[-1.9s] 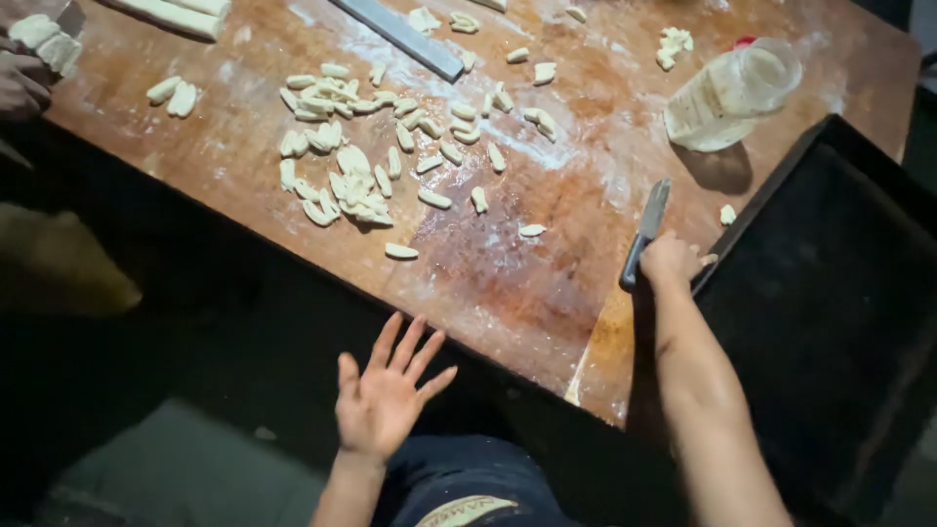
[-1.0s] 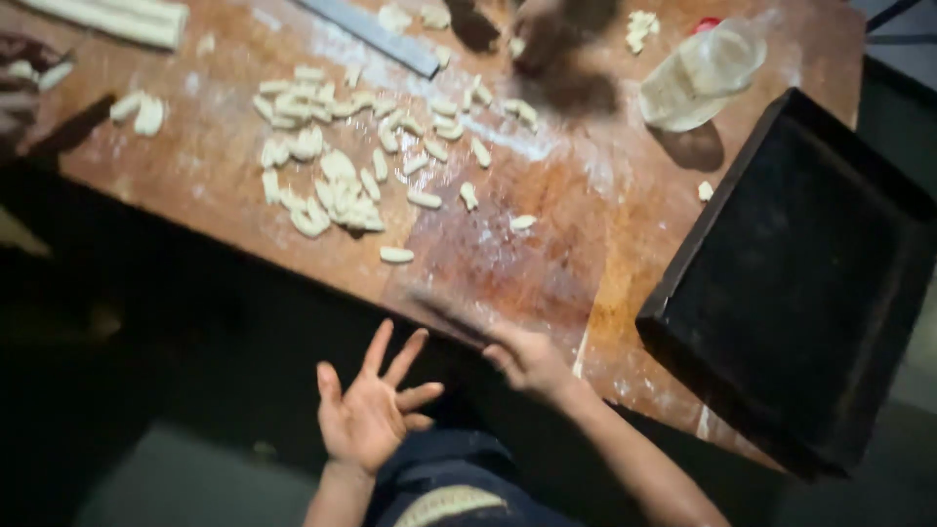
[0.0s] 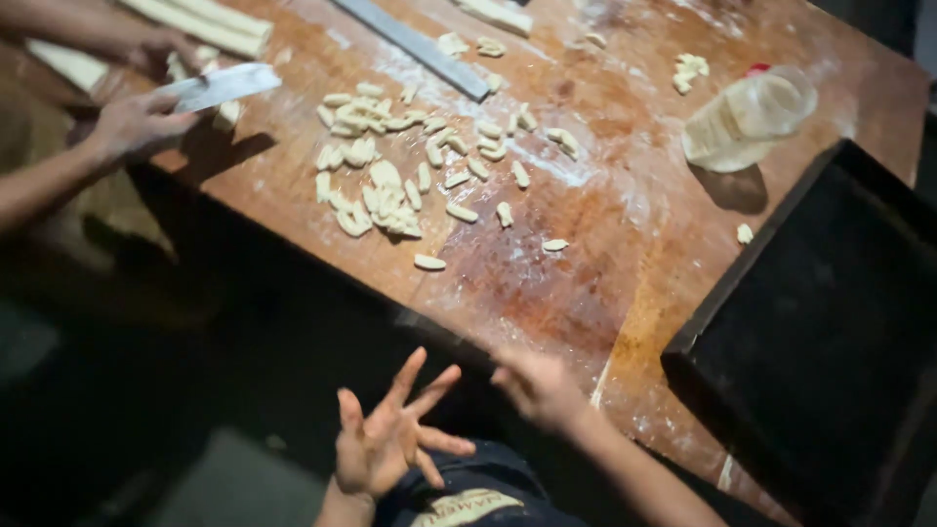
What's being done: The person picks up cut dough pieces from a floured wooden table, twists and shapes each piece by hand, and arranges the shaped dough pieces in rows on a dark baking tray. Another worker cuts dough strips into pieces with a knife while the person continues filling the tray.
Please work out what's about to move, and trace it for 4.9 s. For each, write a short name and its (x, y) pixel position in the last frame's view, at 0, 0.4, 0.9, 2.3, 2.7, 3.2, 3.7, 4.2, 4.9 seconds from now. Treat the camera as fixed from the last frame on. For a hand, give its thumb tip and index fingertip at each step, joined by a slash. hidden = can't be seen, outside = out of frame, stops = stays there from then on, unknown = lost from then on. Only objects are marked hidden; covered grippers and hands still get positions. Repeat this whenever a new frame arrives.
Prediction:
black-handled knife: (466, 343) (416, 375) (435, 309) (419, 300) (411, 299) (419, 318) (467, 329) (554, 304) (670, 244)
handful of dough pieces: (389, 201) (389, 201) (389, 201) (389, 201) (389, 201) (389, 201) (389, 201) (389, 201) (341, 80)
left hand: (335, 390)/(424, 350) (331, 370)/(394, 324) (321, 333)/(379, 297) (425, 315)/(422, 311) (407, 315)/(402, 300) (414, 333)/(408, 324) (445, 354)/(453, 329) (529, 324)/(513, 282) (331, 254)/(323, 232)
right hand: (500, 359)/(495, 338) (469, 390)/(464, 368) (450, 354)/(454, 341) (514, 307)/(457, 312) (542, 312)/(460, 300) (564, 310)/(479, 286) (536, 314)/(465, 299) (540, 342)/(541, 333) (394, 215)/(365, 176)

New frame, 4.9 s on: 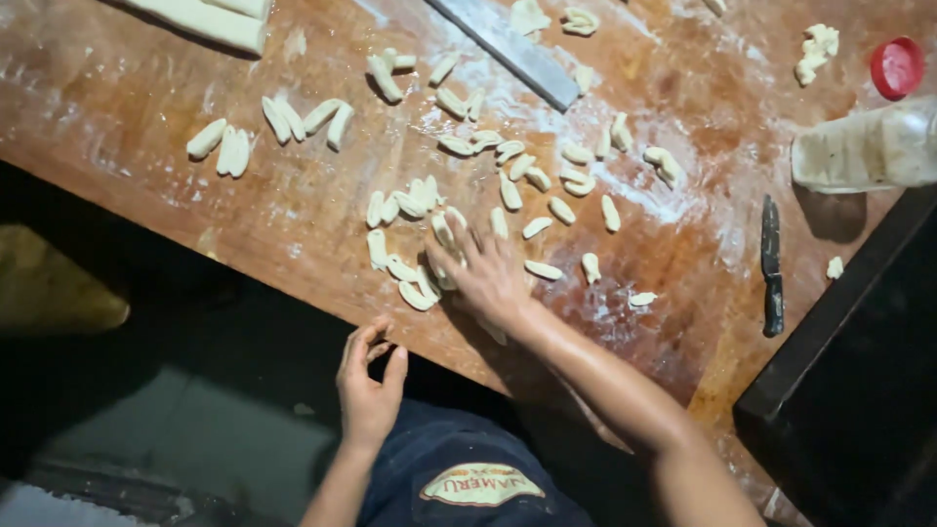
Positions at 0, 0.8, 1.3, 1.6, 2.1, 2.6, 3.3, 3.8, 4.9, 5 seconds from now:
dark baking tray: (864, 381) (864, 381) (864, 381) (880, 426) (786, 430) (783, 380) stops
handful of dough pieces: (451, 242) (556, 351) outside outside outside outside (830, 448) (777, 447) (874, 498) (881, 503)
small dough piece: hidden hidden hidden hidden hidden hidden (687, 435) (624, 421) (604, 404) (604, 404)
left hand: (399, 349)/(385, 322) (473, 305)/(498, 282) (608, 399)/(646, 395) (603, 409)/(642, 407) (661, 425)/(673, 386) (692, 459)/(701, 414) (610, 415)/(613, 367) (581, 427)/(578, 365) (656, 476)/(655, 418) (667, 483)/(669, 427)
right hand: (458, 273)/(425, 237) (485, 357)/(489, 303) (654, 490)/(673, 463) (761, 515)/(802, 493) (637, 506)/(641, 499) (719, 446)/(716, 413) (720, 439)/(718, 417) (654, 435)/(657, 405) (689, 437)/(687, 423) (689, 447)/(685, 422)

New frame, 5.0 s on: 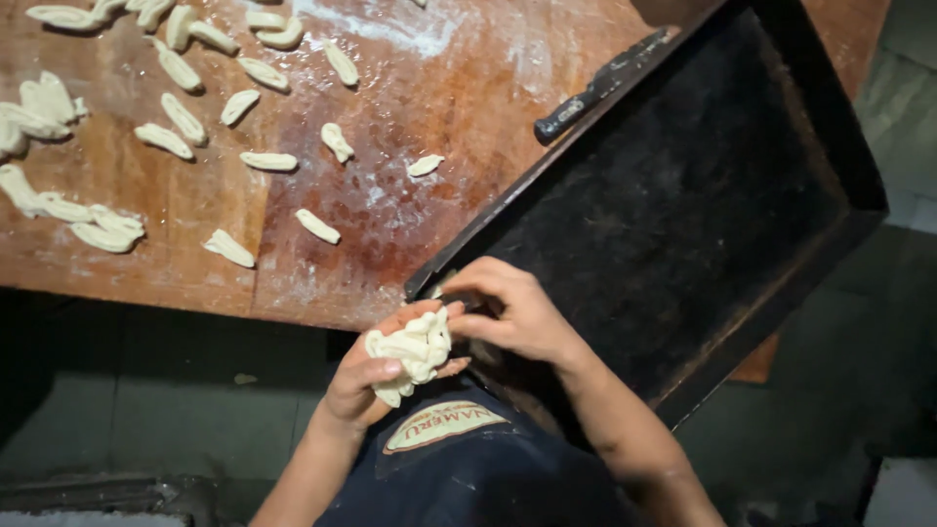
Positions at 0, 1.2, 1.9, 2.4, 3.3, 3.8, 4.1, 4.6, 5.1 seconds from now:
handful of dough pieces: (410, 353) (363, 349) (419, 375) (397, 376) (431, 455) (407, 487) (424, 504) (473, 499) (460, 465)
small dough piece: hidden hidden (464, 357) (478, 328) (474, 359) stops
small dough piece: hidden hidden hidden hidden hidden (495, 362) (474, 374) (496, 387) (496, 387)
left hand: (394, 363)/(433, 301) (340, 353)/(371, 297) (420, 377)/(453, 311) (390, 370)/(413, 323) (408, 446)/(446, 373) (387, 485)/(422, 410) (409, 509)/(431, 432) (468, 514)/(481, 422) (498, 462)/(490, 436)
right hand: (460, 317)/(456, 291) (461, 327)/(445, 305) (479, 369)/(459, 351) (495, 339)/(485, 316) (472, 445)/(465, 434) (517, 363)/(504, 342) (486, 377)/(477, 364) (504, 473)/(487, 456) (524, 458)/(517, 446)

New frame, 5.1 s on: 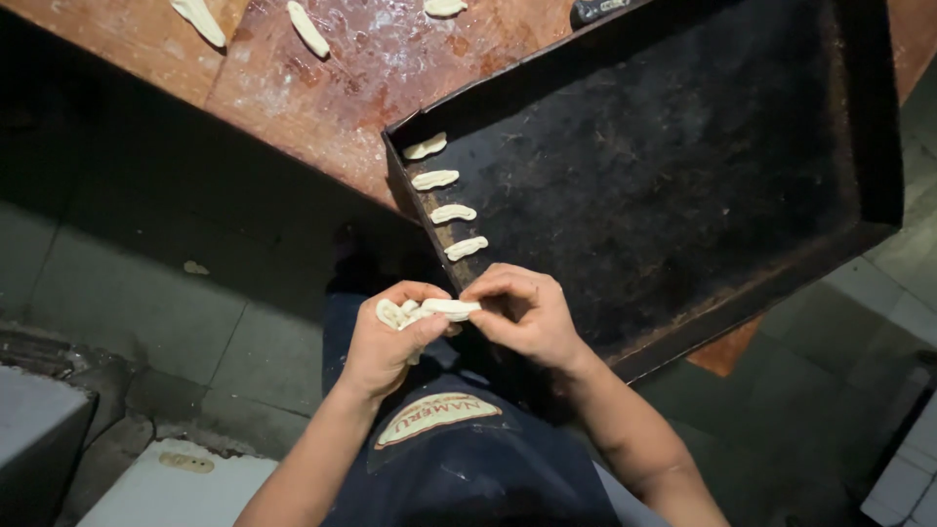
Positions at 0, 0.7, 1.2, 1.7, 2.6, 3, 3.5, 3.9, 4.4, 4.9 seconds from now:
handful of dough pieces: (400, 316) (366, 307) (389, 322) (386, 308) (429, 354) (435, 352) (380, 372) (398, 409) (410, 444) (441, 435)
small dough piece: (451, 309) (471, 271) (467, 281) stops
small dough piece: hidden hidden hidden (440, 298) (496, 316) (480, 315) stops
small dough piece: hidden hidden hidden hidden hidden hidden (531, 337) (508, 328) (481, 343) (487, 341)
left hand: (442, 322)/(442, 299) (402, 304)/(403, 282) (384, 312)/(413, 265) (430, 303)/(434, 286) (447, 321)/(455, 309) (387, 311)/(449, 274) (402, 364)/(419, 325) (415, 396)/(427, 354) (406, 422)/(423, 378) (420, 411)/(446, 373)
right hand: (473, 319)/(469, 303) (483, 286)/(481, 251) (473, 299)/(467, 271) (464, 306)/(464, 288) (512, 333)/(500, 311) (480, 366)/(474, 336) (548, 350)/(543, 335) (535, 332)/(540, 304) (500, 352)/(487, 339) (509, 349)/(490, 328)

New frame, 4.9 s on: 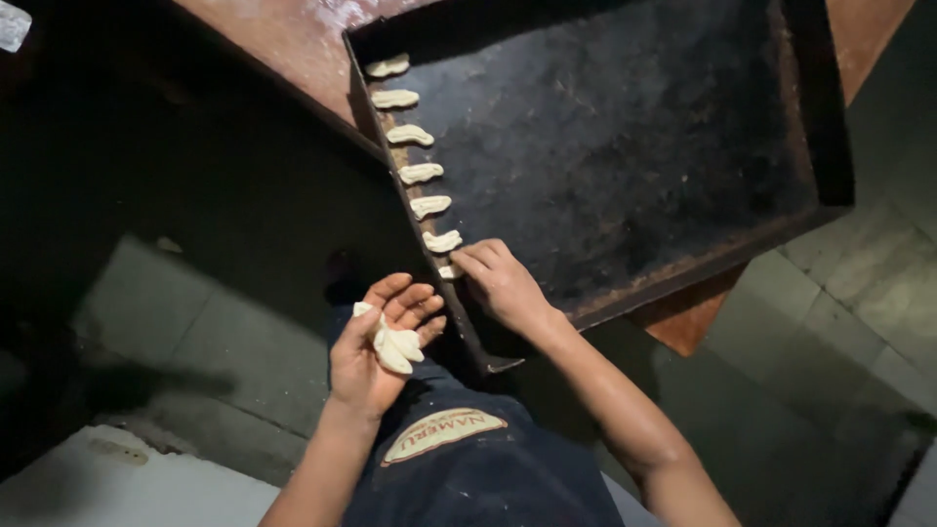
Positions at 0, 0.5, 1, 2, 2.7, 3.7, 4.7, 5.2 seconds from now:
handful of dough pieces: (391, 340) (411, 335) (402, 323) (420, 350) (401, 338) (355, 185) (398, 144) (374, 175)
small dough piece: hidden hidden hidden (456, 340) (487, 344) (527, 307) (540, 294) (533, 295)
small dough piece: hidden hidden hidden hidden hidden (473, 83) (439, 38) (439, 38)
left hand: (371, 307)/(403, 279) (381, 305)/(411, 259) (421, 324)/(418, 305) (440, 354)/(435, 308) (418, 332)/(410, 300) (357, 180)/(368, 152) (406, 145)/(417, 125) (384, 181)/(392, 155)
right hand: (473, 285)/(455, 255) (442, 352)/(432, 331) (506, 293)/(496, 293) (473, 354)/(457, 320) (495, 340)/(483, 331) (485, 80)/(490, 62) (540, 302)/(536, 280) (537, 297)/(534, 288)

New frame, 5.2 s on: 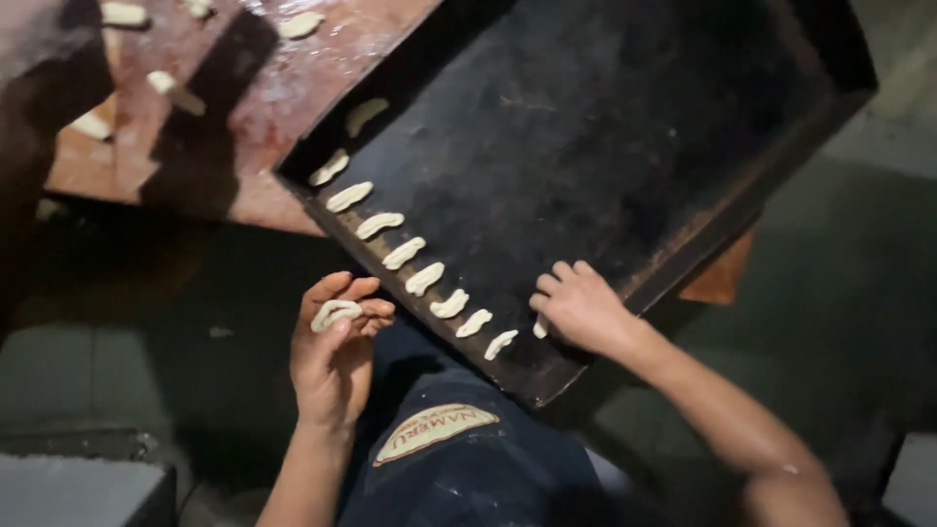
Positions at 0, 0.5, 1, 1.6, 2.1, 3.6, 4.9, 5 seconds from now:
handful of dough pieces: (335, 315) (196, 347) (220, 350) (310, 333) (295, 337) (267, 351) (254, 352) (257, 349)
small dough piece: (425, 278) (425, 278) (425, 278) (425, 278) (425, 278) (393, 260) (404, 266) (404, 266)
small dough piece: (473, 324) (473, 324) (473, 324) (473, 324) (453, 311) (465, 320) stops
small dough piece: (501, 344) (501, 344) (501, 344) (518, 363) (499, 343) stops
small dough piece: (542, 326) (451, 199) (376, 124) stops
left hand: (346, 320)/(346, 278) (197, 351)/(191, 305) (230, 355)/(219, 308) (323, 340)/(308, 293) (315, 348)/(295, 302) (287, 364)/(271, 316) (275, 360)/(258, 312) (277, 361)/(260, 313)
right hand: (548, 320)/(542, 311) (469, 202)/(463, 183) (457, 215)/(423, 189) (528, 359)/(517, 351) (475, 315)/(459, 302) (416, 266)/(388, 250) (408, 252)/(378, 233) (409, 249)/(376, 229)

